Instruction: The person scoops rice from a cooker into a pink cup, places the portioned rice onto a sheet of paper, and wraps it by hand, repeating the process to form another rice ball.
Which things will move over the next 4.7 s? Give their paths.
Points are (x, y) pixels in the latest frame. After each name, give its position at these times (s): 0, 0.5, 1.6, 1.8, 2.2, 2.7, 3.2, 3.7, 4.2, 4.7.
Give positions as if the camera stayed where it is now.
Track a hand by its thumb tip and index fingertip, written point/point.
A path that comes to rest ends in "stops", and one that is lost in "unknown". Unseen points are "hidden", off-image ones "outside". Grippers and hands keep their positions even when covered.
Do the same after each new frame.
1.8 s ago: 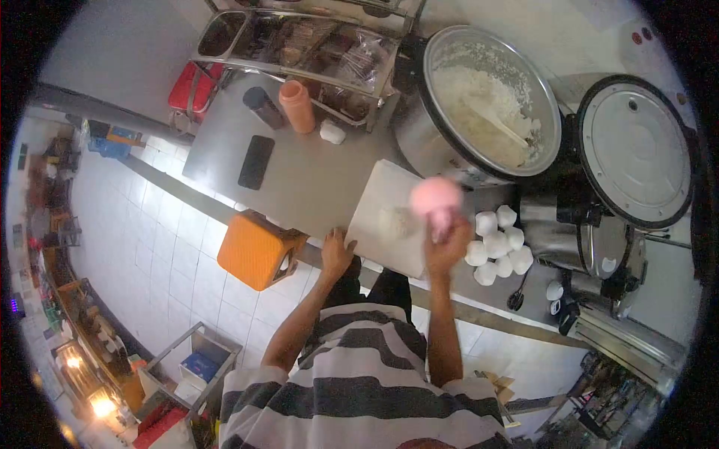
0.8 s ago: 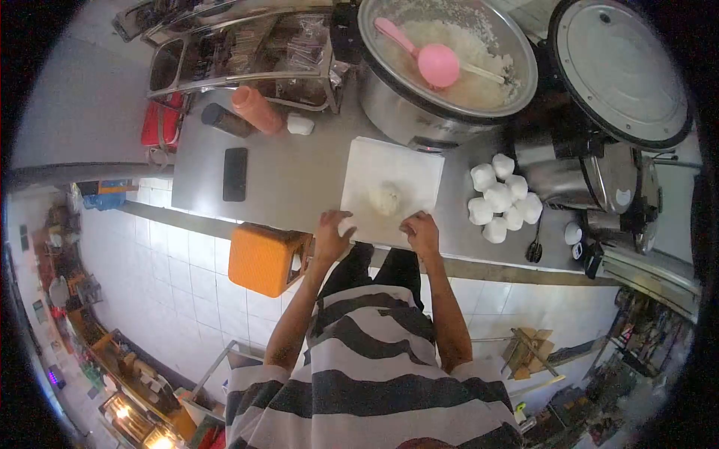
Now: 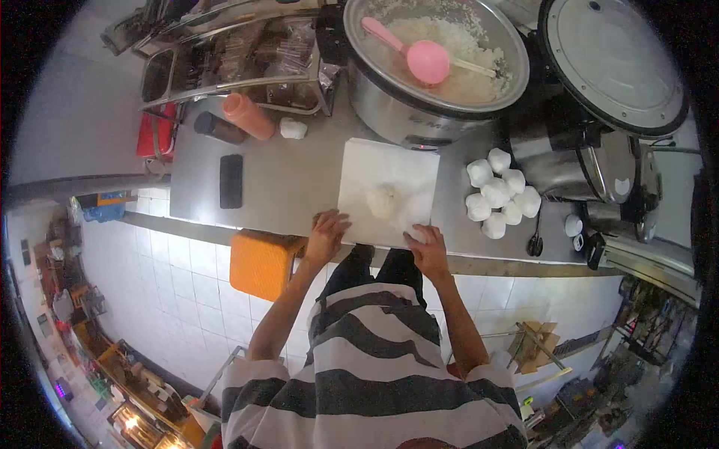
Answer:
white wrapping paper sheet: (388, 194) (384, 211) (377, 211) (378, 220) (383, 222) (396, 225) (387, 220) (384, 219) (383, 220) (384, 212)
left hand: (344, 234)/(348, 224) (348, 217)/(346, 216) (381, 260)/(391, 236) (379, 266)/(383, 247) (377, 266)/(384, 255) (376, 233)/(378, 224) (374, 229)/(374, 217) (363, 214)/(367, 204) (358, 231)/(369, 215) (366, 210)/(369, 208)
right hand: (416, 247)/(408, 237) (415, 225)/(417, 224) (390, 206)/(391, 200) (387, 243)/(383, 240) (388, 250)/(385, 244) (425, 224)/(435, 223) (403, 225)/(406, 219) (408, 225)/(406, 213) (411, 233)/(404, 220) (405, 212)/(403, 208)

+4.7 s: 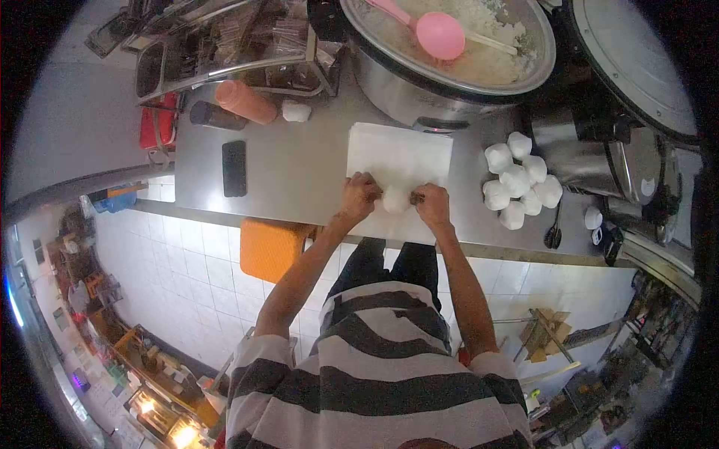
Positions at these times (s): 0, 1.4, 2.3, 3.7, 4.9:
pink plastic scoop cup: (439, 35) (439, 35) (439, 35) (264, 156) (360, 83)
white rice paddle: (482, 40) (482, 40) (482, 40) (459, 9) outside
white wrapping paper sheet: (394, 200) (455, 218) (535, 215) (531, 205) (531, 205)
left hand: (375, 196)/(378, 195) (436, 225)/(436, 211) (510, 227)/(510, 218) (292, 180)/(295, 173) (409, 85)/(386, 77)
right hand: (417, 199)/(415, 195) (459, 220)/(467, 197) (526, 219)/(548, 211) (474, 25)/(469, 12) (482, 2)/outside

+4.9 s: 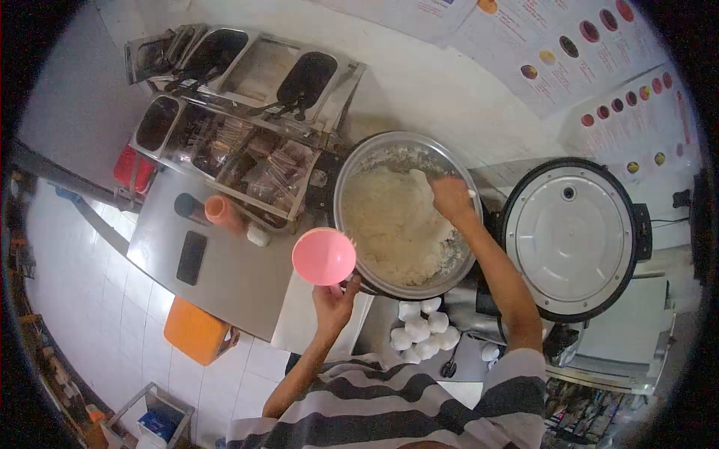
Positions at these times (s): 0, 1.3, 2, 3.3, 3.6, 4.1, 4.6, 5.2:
pink plastic scoop cup: (324, 257) (306, 259) (305, 258) (309, 239) (388, 206) (396, 199) (386, 189) (419, 224)
white rice paddle: (424, 184) (366, 242) (376, 233) (391, 210) (424, 192) (422, 220) (414, 206) (394, 193)
portion of white rice: hidden hidden hidden (377, 202) (409, 181) (405, 198) (392, 188) (424, 226)
left hand: (358, 279)/(344, 266) (355, 280)/(343, 272) (354, 279)/(341, 280) (329, 288)/(330, 277) (395, 275)/(395, 265) (405, 262)/(401, 259) (402, 256)/(399, 252) (417, 290)/(413, 284)
right hand: (438, 200)/(434, 191) (383, 257)/(382, 250) (399, 249)/(390, 239) (423, 227)/(419, 225) (461, 239)/(463, 213) (465, 283)/(455, 256) (458, 274)/(455, 244) (432, 207)/(425, 194)

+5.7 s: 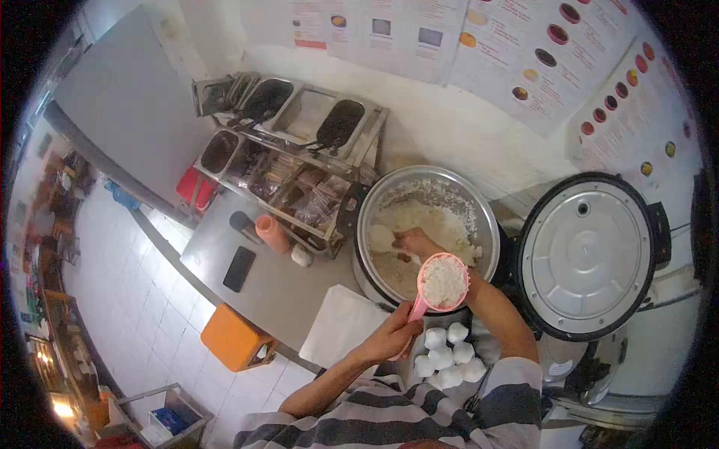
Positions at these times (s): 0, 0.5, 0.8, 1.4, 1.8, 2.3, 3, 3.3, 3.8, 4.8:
pink plastic scoop cup: (443, 282) (400, 260) (406, 243) (403, 307) (373, 338) (432, 258) (407, 249) stops
white rice paddle: (385, 239) (441, 209) (417, 258) (433, 270) stops
white wrapping paper sheet: (344, 329) (344, 329) (344, 329) (344, 329) (344, 329) (344, 329) (352, 335) (350, 336) (351, 337) (345, 350)
portion of white rice: (444, 282) (402, 260) (409, 247) (403, 312) (372, 327) (349, 336) (349, 336) (349, 336) (349, 336) hidden
left hand: (423, 322)/(424, 315) (392, 310)/(394, 301) (402, 303)/(402, 296) (383, 367)/(389, 358) (332, 373)/(328, 367) (305, 352)/(300, 348) (303, 350)/(300, 345) (312, 355)/(310, 346) (321, 361)/(327, 348) (313, 339)/(315, 338)
right hand: (394, 246)/(393, 243) (460, 241)/(453, 228) (446, 307)/(438, 287) (423, 322)/(418, 307) (369, 344)/(373, 335) (385, 298)/(407, 287) (353, 370)/(359, 365) (352, 369)/(358, 362) (359, 360)/(362, 359) (370, 361)/(373, 361)

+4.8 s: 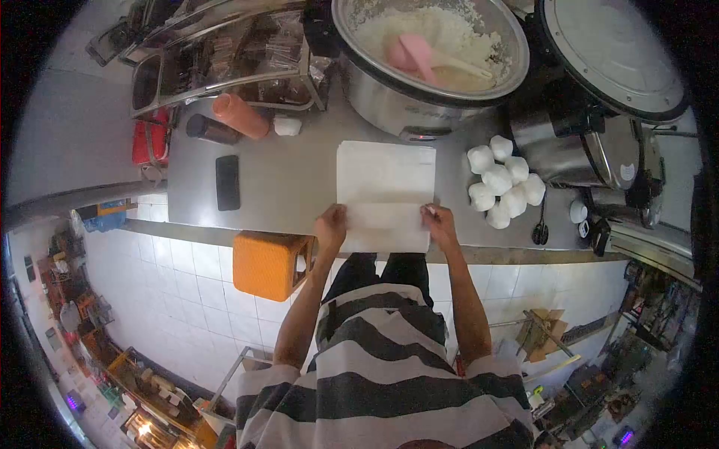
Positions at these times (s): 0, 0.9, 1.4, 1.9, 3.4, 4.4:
left hand: (344, 212)/(345, 210) (388, 254)/(390, 221) (386, 258)/(388, 230) (383, 234)/(385, 226) (363, 211)/(369, 207) (371, 206)/(374, 196)
right hand: (420, 211)/(422, 211) (392, 178)/(396, 162) (395, 229)/(393, 226) (395, 238)/(394, 230) (407, 217)/(407, 214) (408, 211)/(406, 199)

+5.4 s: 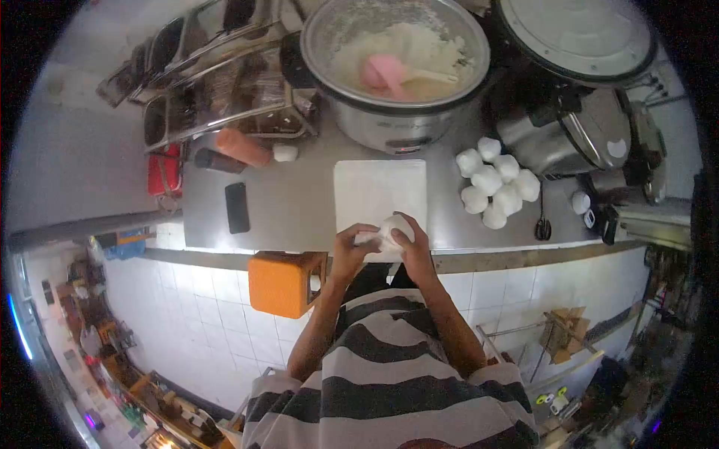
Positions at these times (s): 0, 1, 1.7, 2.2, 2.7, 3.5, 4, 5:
pink plastic scoop cup: (383, 72) (383, 72) (382, 37) (295, 198) (343, 134) (364, 149) (356, 152) (329, 162)
white rice paddle: (427, 75) (427, 75) (427, 75) (377, 75) (441, 46) (435, 80) (409, 95) (339, 81)
white wrapping paper sheet: (392, 236) (531, 215) stops
left hand: (380, 245)/(377, 235) (468, 207)/(469, 197) (382, 44)/(358, 33) (298, 211)/(296, 200) (357, 136)/(350, 130) (386, 126)/(379, 123) (381, 124)/(376, 123) (367, 133)/(358, 133)
right hand: (393, 232)/(397, 214) (525, 219)/(543, 220) (551, 125)/(546, 111) (399, 74)/(403, 63) (457, 41)/(451, 33) (455, 66)/(440, 63) (416, 89)/(410, 86) (376, 80)/(356, 75)

